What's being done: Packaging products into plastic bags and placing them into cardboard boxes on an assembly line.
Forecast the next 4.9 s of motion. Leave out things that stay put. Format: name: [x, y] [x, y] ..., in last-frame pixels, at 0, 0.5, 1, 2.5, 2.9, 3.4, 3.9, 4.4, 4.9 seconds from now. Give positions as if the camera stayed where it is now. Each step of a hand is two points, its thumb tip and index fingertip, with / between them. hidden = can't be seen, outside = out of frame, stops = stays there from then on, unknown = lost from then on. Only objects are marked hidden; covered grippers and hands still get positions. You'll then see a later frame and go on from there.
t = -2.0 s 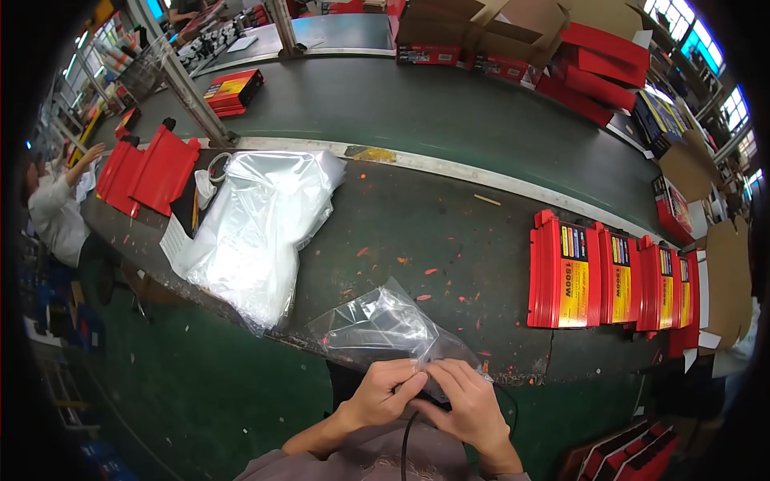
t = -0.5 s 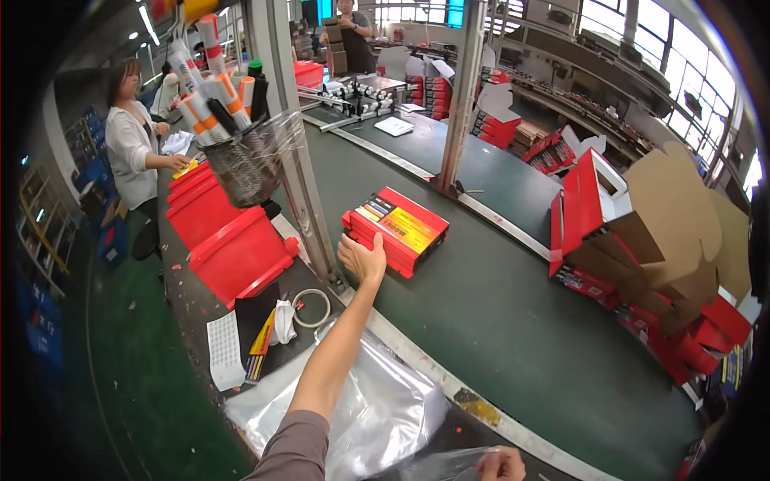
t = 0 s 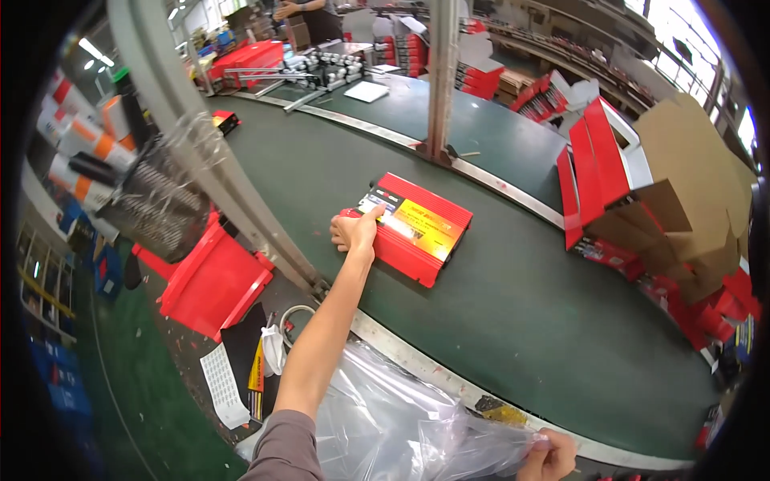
clear plastic bag: [481, 447] [507, 411] [435, 261] [588, 360] [612, 320] [623, 343] [632, 368] [632, 370] [646, 366]
red power inverter: [411, 227] [442, 237] [452, 251] [604, 322] [621, 324] [626, 335] [638, 355] [646, 362] [648, 363]
left hand: [382, 211]/[340, 217] [411, 213]/[354, 213] [448, 240]/[432, 228] [611, 306]/[610, 307] [617, 261]/[616, 266] [623, 280]/[624, 287] [643, 293]/[648, 298] [624, 327]/[627, 333] [647, 318]/[645, 322]
right hand: [539, 441]/[539, 432] [568, 371]/[555, 377] [489, 227]/[498, 228] [647, 283]/[644, 290] [663, 265]/[661, 279] [664, 308]/[656, 305] [660, 365]/[657, 353] [666, 375]/[663, 367] [670, 374]/[664, 375]

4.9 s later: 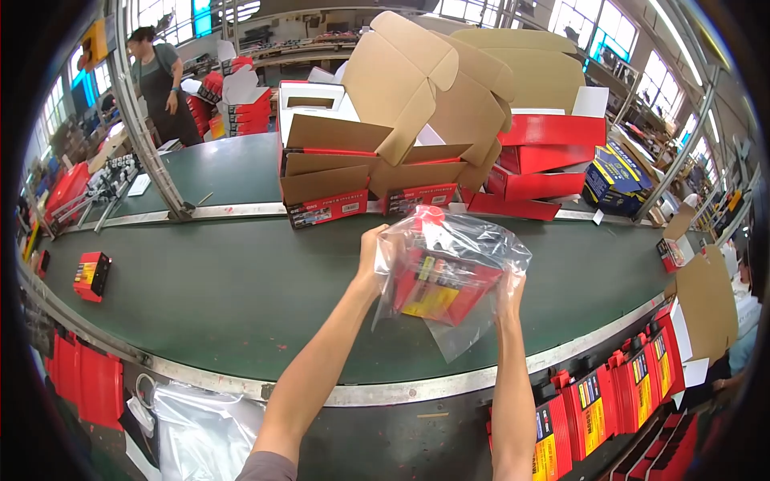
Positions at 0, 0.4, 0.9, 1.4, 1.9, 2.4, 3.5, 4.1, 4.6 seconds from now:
clear plastic bag: [451, 274] [475, 276] [498, 292] [401, 312] [431, 321] [458, 310] [480, 280] [396, 450] [621, 458]
red power inverter: [445, 271] [467, 269] [500, 284] [403, 306] [441, 308] [464, 299] [477, 289] [397, 452] [620, 462]
left hand: [402, 234]/[403, 238] [424, 216]/[415, 244] [450, 230]/[453, 251] [337, 253]/[354, 269] [376, 289]/[382, 289] [437, 311]/[424, 275] [467, 320]/[456, 294] outside/[372, 473] [585, 447]/[579, 445]
right hand: [503, 261]/[498, 266] [526, 259]/[516, 257] [549, 279]/[540, 269] [470, 288]/[462, 292] [496, 283]/[485, 281] [519, 299]/[509, 292] [492, 355]/[499, 320] outside outside

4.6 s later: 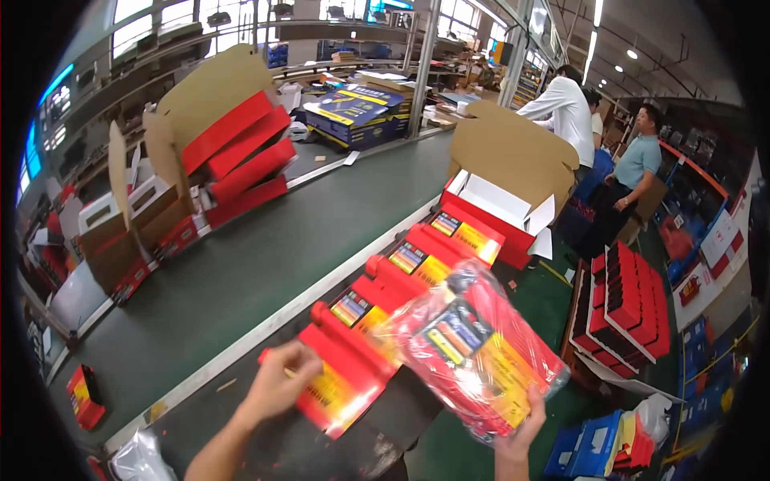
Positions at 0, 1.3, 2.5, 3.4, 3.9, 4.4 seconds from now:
clear plastic bag: [475, 351] [360, 191] [371, 184] [371, 184] [371, 184] hidden
red power inverter: [478, 355] [360, 191] [371, 184] [371, 184] [371, 184] hidden
open red cardboard box: [499, 204] [361, 166] [308, 302] stops
open red cardboard box with bagged inverter: hidden [483, 180] [486, 223] [450, 215] [273, 266] [316, 220]
left hand: [325, 364]/[324, 365] [302, 202]/[312, 222] [454, 215]/[442, 217] [391, 213]/[376, 210] [210, 294]/[206, 300] [144, 373]/[146, 375]
right hand: [537, 389]/[520, 371] [382, 159]/[380, 168] [523, 258]/[527, 265] [533, 222]/[525, 227] [336, 246]/[336, 245] [233, 303]/[238, 293]

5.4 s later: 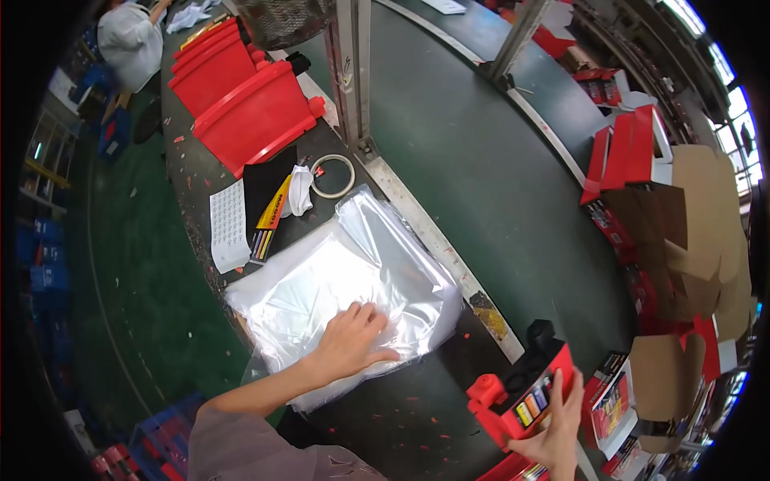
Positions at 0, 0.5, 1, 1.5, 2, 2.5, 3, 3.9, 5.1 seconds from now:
red power inverter: [527, 391] [450, 447] [440, 463] [449, 465] [449, 465] [449, 465] [449, 465] [453, 446] outside
clear plastic bag: [346, 295] [338, 307] [318, 441] outside outside outside outside [434, 447] [507, 468]
left hand: [397, 348]/[380, 325] [314, 320]/[301, 300] [306, 431]/[311, 426] outside outside outside [323, 480]/[303, 476] [392, 431]/[409, 408] outside/[466, 442]
right hand: [512, 440]/[560, 370] [441, 458]/[491, 421] [412, 459]/[453, 445] outside outside outside outside [473, 464]/[472, 460] outside/[493, 475]

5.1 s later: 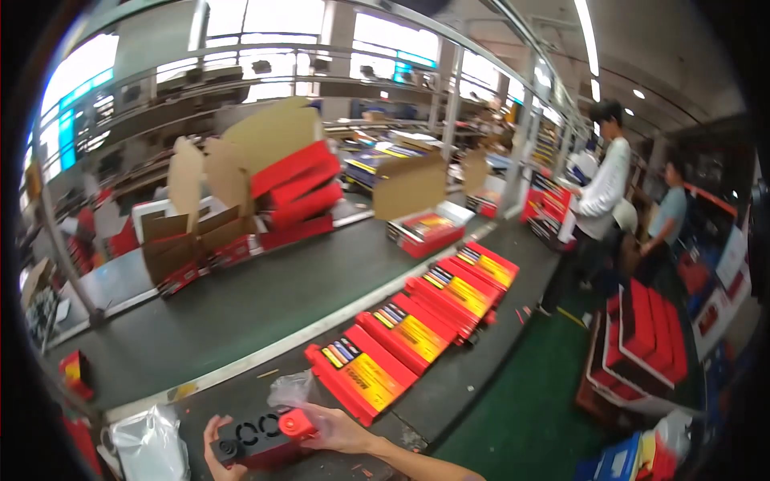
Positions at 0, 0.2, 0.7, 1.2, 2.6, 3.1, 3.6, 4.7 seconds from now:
red power inverter: [262, 439] [276, 432] [282, 451] [293, 426] [297, 435] [287, 425] [268, 433] [266, 426]
clear plastic bag: [291, 391] [321, 389] [337, 410] [344, 406] outside [350, 473] outside [316, 468]
left hand: [252, 463]/[216, 421] [275, 450]/[247, 429] [280, 467]/[236, 437] [282, 451]/[242, 419] [293, 455]/[247, 431] [283, 448]/[243, 422] outside/[238, 470] [213, 451]/[232, 454]
right hand: [305, 441]/[293, 404] [318, 433]/[316, 401] [340, 444]/[339, 414] [340, 427]/[342, 411] outside/[339, 477] [342, 467]/[353, 466] outside/[332, 477] [363, 392]/[361, 419]

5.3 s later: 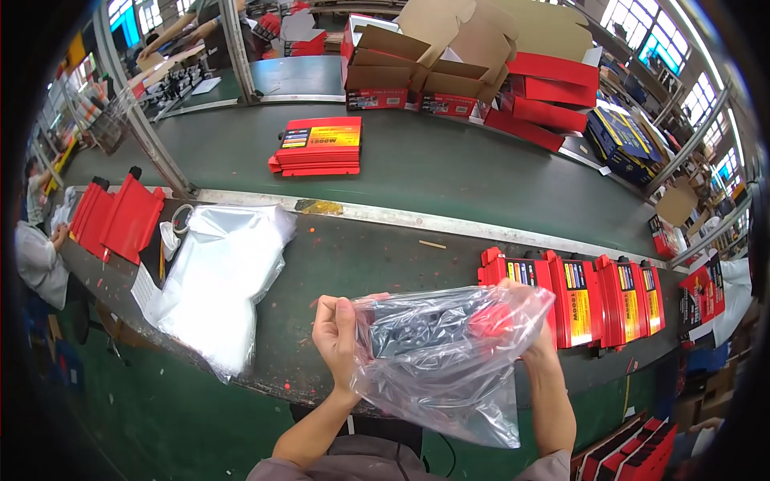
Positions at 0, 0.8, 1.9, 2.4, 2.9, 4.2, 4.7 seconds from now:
red power inverter: [439, 327] [443, 327] [436, 319] [437, 306] [434, 308] [376, 297] [561, 319]
clear plastic bag: [448, 355] [448, 350] [447, 331] [452, 313] [426, 321] [385, 298] [542, 321]
left hand: [338, 298]/[352, 315] [359, 281]/[371, 297] [332, 305]/[354, 313] [361, 316]/[356, 310] [405, 334]/[389, 297] [330, 303]/[332, 298] [515, 242]/[509, 225]
right hand: [499, 291]/[499, 296] [542, 310]/[516, 298] [478, 315]/[487, 301] [480, 308]/[478, 297] [482, 321]/[471, 311] [497, 314]/[521, 252] [598, 351]/[595, 335]

